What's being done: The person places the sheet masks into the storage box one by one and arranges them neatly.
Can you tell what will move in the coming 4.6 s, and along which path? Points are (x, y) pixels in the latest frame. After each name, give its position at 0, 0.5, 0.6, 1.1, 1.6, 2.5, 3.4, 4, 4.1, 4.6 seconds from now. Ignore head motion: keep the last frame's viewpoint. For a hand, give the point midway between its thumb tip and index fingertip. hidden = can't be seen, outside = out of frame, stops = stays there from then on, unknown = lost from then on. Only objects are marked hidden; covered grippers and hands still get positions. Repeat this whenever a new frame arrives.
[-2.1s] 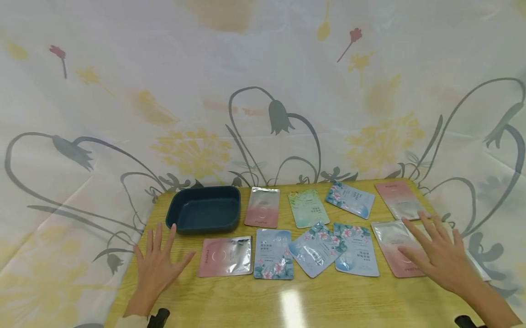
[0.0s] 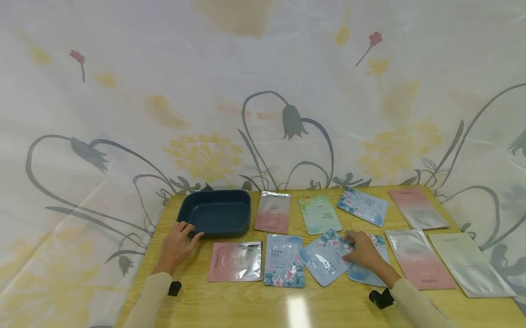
blue floral sheet mask packet: (327, 258) (328, 258) (330, 257) (334, 259) (335, 258) (327, 230) (301, 218) (280, 214) (277, 213) (262, 213)
right hand: (344, 249) (346, 250) (346, 249) (349, 245) (351, 243) (345, 222) (317, 210) (300, 207) (298, 206) (284, 204)

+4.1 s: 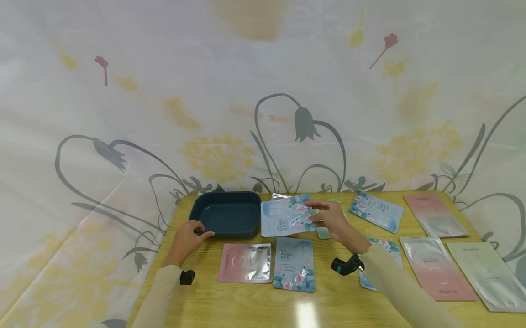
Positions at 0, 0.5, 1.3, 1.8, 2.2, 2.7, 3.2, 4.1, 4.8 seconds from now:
blue floral sheet mask packet: (288, 216) (273, 215) (244, 208) (229, 211) (230, 216) stops
right hand: (309, 209) (295, 206) (265, 203) (249, 203) (247, 209) (251, 214) (251, 209) (276, 220) (278, 243)

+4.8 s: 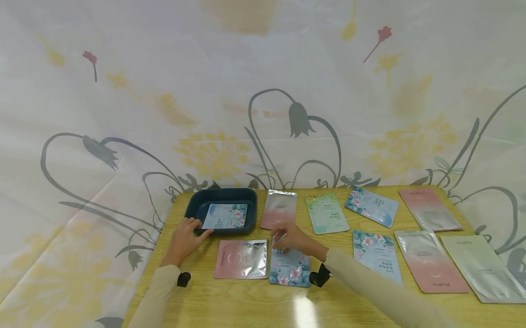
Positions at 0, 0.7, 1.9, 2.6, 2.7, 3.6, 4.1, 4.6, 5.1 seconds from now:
pink and silver sheet mask packet: (242, 259) (242, 259) (244, 259) (248, 260) (248, 261) (260, 247) (269, 243) (273, 229) (265, 219)
right hand: (274, 240) (267, 251) (268, 248) (272, 245) (272, 245) (285, 233) (295, 228) (301, 217) (292, 209)

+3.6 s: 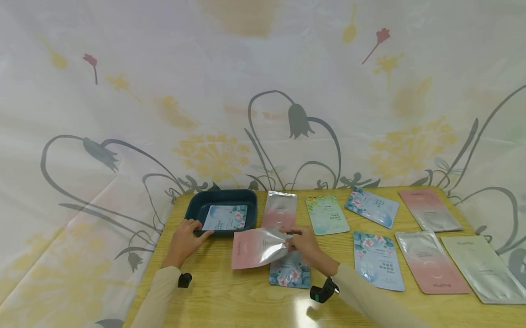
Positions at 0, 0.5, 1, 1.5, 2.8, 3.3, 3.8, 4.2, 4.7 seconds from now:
pink and silver sheet mask packet: (261, 248) (270, 244) (273, 230) (265, 220) (233, 209) (228, 210) (225, 214) stops
right hand: (285, 234) (295, 229) (301, 218) (292, 210) (260, 204) (252, 202) (247, 201) (246, 206) (248, 210)

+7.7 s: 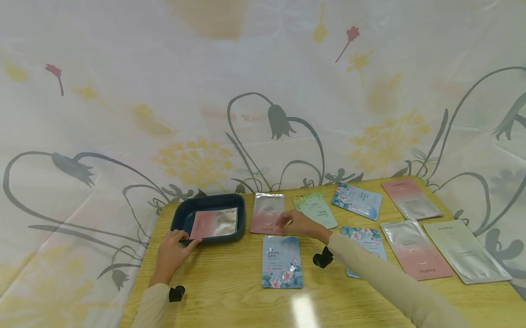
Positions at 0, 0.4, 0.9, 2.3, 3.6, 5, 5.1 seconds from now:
blue floral sheet mask packet: (282, 261) (282, 261) (280, 263) (279, 266) (275, 233) (256, 217) (254, 217)
right hand: (281, 229) (283, 235) (284, 243) (291, 246) (292, 220) (276, 207) (274, 206)

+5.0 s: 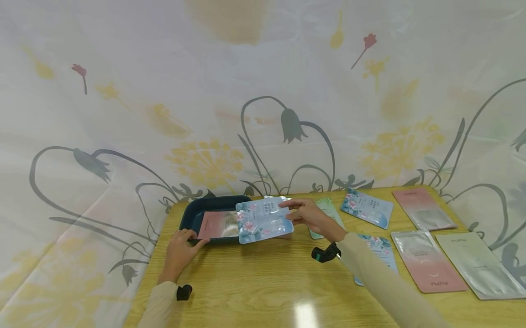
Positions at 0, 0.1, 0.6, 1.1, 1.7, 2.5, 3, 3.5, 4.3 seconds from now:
blue floral sheet mask packet: (265, 220) (263, 219) (253, 214) (245, 213) (236, 213) (222, 215) (220, 220) stops
right hand: (284, 210) (283, 210) (273, 206) (265, 205) (255, 205) (240, 207) (239, 213) (242, 218) (249, 215)

